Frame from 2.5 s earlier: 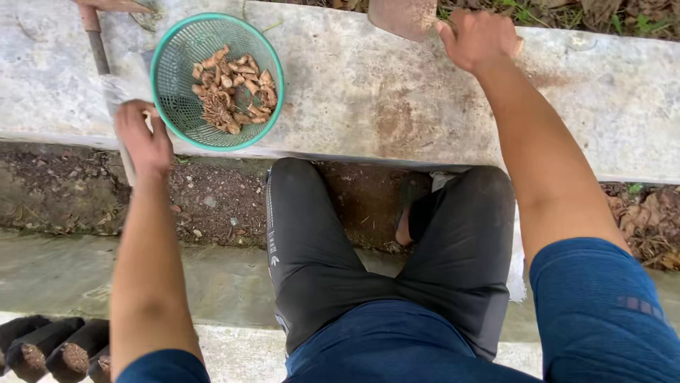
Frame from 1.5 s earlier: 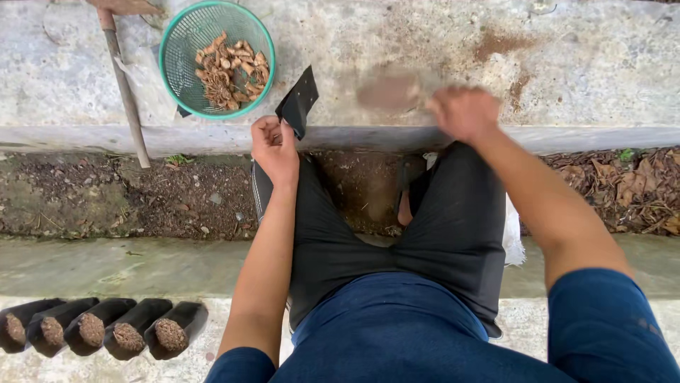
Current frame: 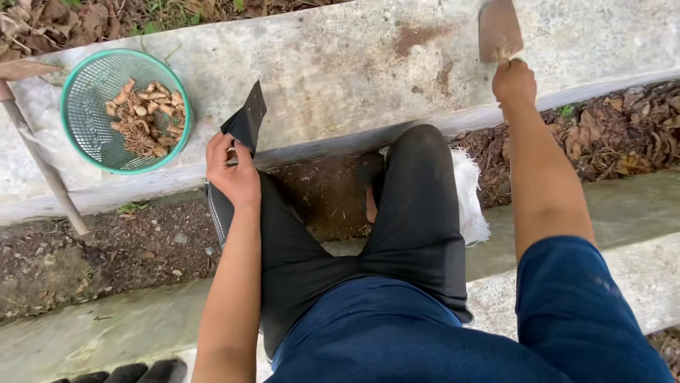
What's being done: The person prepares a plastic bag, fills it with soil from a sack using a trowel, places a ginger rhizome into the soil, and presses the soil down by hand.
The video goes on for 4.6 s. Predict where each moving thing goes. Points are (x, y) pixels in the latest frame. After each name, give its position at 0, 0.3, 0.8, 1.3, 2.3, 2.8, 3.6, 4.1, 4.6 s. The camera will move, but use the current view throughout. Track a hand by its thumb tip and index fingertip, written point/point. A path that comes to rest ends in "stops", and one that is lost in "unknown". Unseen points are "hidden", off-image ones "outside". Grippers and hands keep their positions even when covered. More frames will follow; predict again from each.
rusty trowel with wooden handle: (501, 45) (446, 35) (359, 139) (475, 77) (380, 43) (321, 116) (285, 54) (326, 98) (418, 63)
small black plastic planting bag: (246, 120) (247, 120) (259, 114) (234, 123) (212, 130) (220, 129) (209, 128) (208, 136) (270, 142)
left hand: (234, 141)/(236, 133) (235, 142)/(236, 133) (249, 136)/(249, 128) (222, 147)/(221, 135) (206, 154)/(202, 145) (216, 150)/(212, 142) (209, 151)/(200, 141) (209, 154)/(208, 145) (271, 151)/(266, 143)
right hand: (506, 57)/(507, 69) (457, 47)/(461, 58) (383, 144)/(389, 150) (476, 100)/(486, 106) (402, 58)/(408, 65) (363, 117)/(375, 116) (312, 57)/(328, 58) (366, 105)/(368, 91) (398, 82)/(410, 70)

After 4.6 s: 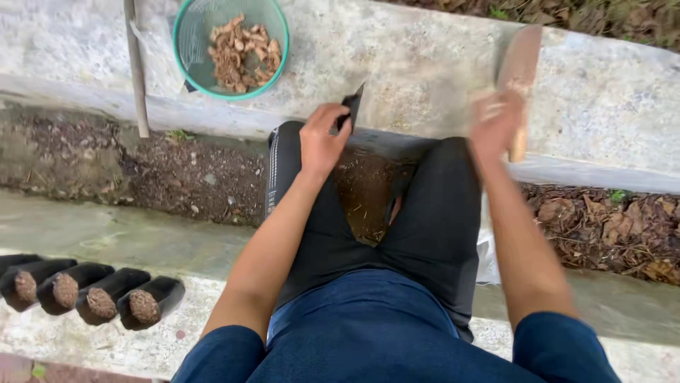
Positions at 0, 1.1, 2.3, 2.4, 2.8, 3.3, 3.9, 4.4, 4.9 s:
small black plastic planting bag: (351, 107) (387, 146) (355, 135) (352, 137) (357, 153) (348, 165) (373, 151) (446, 151) (404, 184)
left hand: (348, 116)/(347, 106) (356, 153)/(358, 140) (360, 142)/(375, 131) (364, 141)/(379, 129) (353, 149)/(362, 132) (351, 161)/(358, 138) (359, 172)/(365, 138) (361, 185)/(351, 126) (391, 208)/(389, 185)
right hand: (481, 99)/(499, 91) (415, 158)/(418, 170) (366, 173)/(368, 180) (365, 173)/(368, 180) (410, 138)/(399, 133) (391, 160)/(387, 162) (414, 147)/(404, 155) (420, 152)/(408, 150) (414, 176)/(402, 173)

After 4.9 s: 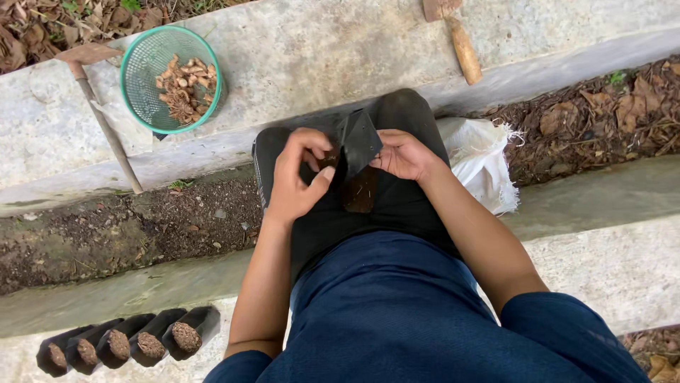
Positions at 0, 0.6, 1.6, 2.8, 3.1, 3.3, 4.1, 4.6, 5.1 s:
rusty trowel with wooden handle: (449, 16) (449, 16) (449, 16) (449, 16) (449, 16) (449, 16) (449, 6) (568, 211) (506, 187)
small black plastic planting bag: (357, 143) (328, 129) (336, 125) (343, 141) (340, 142) (344, 147) (329, 61) (363, 45) (441, 79)
left hand: (334, 164)/(326, 144) (313, 144)/(305, 160) (315, 131)/(317, 121) (320, 148)/(325, 142) (320, 148)/(327, 137) (328, 149)/(334, 141) (320, 75)/(309, 59) (355, 59)/(343, 42) (417, 96)/(429, 70)
right hand: (375, 135)/(363, 138) (380, 109)/(381, 118) (359, 115)/(377, 119) (366, 160)/(369, 164) (368, 164)/(370, 166) (362, 173)/(347, 166) (446, 53)/(461, 44) (556, 248)/(551, 240) (455, 200)/(457, 204)

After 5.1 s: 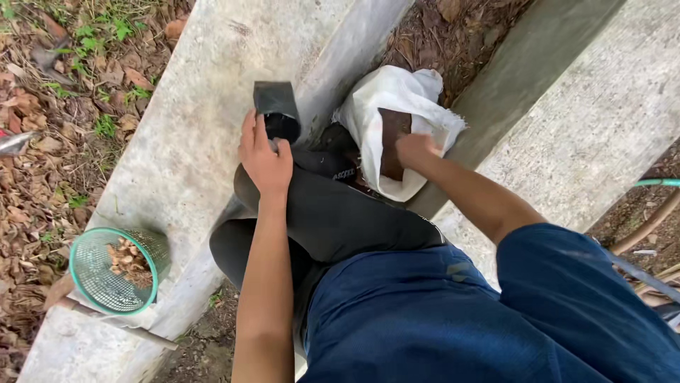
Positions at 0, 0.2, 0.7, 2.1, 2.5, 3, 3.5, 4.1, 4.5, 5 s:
rusty trowel with wooden handle: (411, 138) (402, 135) (386, 130) (441, 162) (443, 159) (447, 160) (424, 172) (435, 156) (370, 131) (344, 163)
small black plastic planting bag: (276, 111) (270, 114) (272, 119) (350, 118) (359, 118) (384, 137) (376, 140) (361, 135) (250, 146) (175, 196)
left hand: (272, 140)/(259, 114) (263, 131)/(260, 119) (264, 135)/(267, 128) (359, 133)/(358, 109) (378, 144)/(377, 115) (397, 162)/(395, 130) (398, 164)/(397, 131) (354, 157)/(345, 122) (259, 164)/(232, 136) (193, 204)/(172, 193)
right hand: (406, 156)/(410, 157) (417, 133)/(420, 132) (386, 149)/(390, 149) (497, 170)/(478, 146) (496, 169)/(480, 151) (483, 170)/(471, 154) (441, 157)/(476, 151) (450, 164)/(454, 159) (378, 137)/(389, 135) (168, 182)/(181, 149)

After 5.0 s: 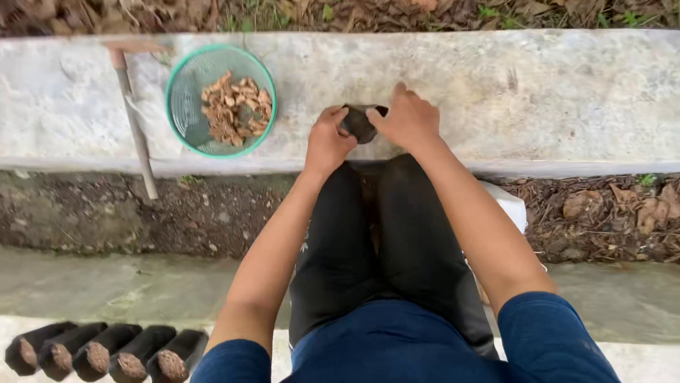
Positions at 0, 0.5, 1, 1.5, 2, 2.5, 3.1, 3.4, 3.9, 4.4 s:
rusty trowel with wooden handle: (484, 246) (467, 262) (467, 262) hidden hidden hidden hidden hidden hidden hidden
left hand: (353, 138)/(347, 111) (345, 118)/(356, 107) (326, 143)/(332, 137) (331, 158)/(333, 153) (334, 156)/(332, 147) (337, 154)/(336, 144) (337, 153)/(337, 144) (338, 154)/(337, 144) (247, 115)/(244, 108) (230, 105)/(246, 88)
right hand: (370, 108)/(398, 97) (386, 99)/(383, 92) (366, 112)/(367, 121) (369, 119)/(370, 124) (375, 119)/(361, 120) (365, 123)/(368, 116) (375, 116)/(381, 122) (372, 128)/(377, 128) (378, 116)/(379, 139) (385, 127)/(373, 137)

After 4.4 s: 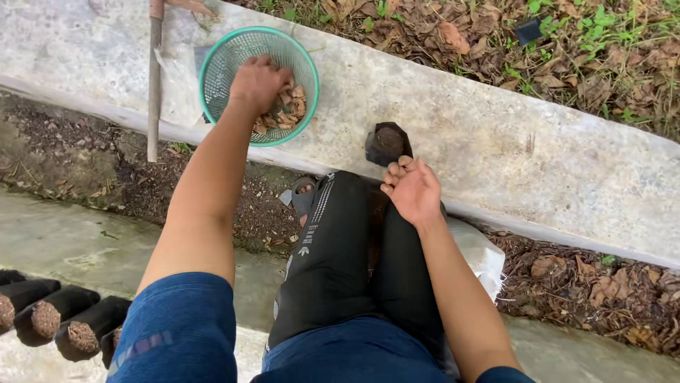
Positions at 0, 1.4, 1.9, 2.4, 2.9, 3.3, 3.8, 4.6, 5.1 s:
rusty trowel with wooden handle: (461, 312) (461, 312) (461, 312) (461, 312) (461, 312) (461, 312) (461, 312) (461, 312) (449, 293)
ginger rhizome piece: hidden (267, 52) (403, 165) (390, 140) (389, 142) stops
left hand: (264, 91)/(284, 78) (264, 61)/(262, 73) (381, 166)/(383, 161) (386, 170)/(374, 124) (380, 162)/(386, 164) (379, 163)/(385, 168) (376, 158)/(381, 162) (361, 150)/(358, 146) (349, 159)/(339, 155)
right hand: (419, 159)/(404, 165) (418, 164)/(407, 180) (407, 163)/(403, 166) (395, 149)/(392, 136) (397, 151)/(394, 150) (395, 147)/(393, 153) (423, 153)/(418, 151) (480, 312)/(477, 318) (466, 318)/(482, 298)

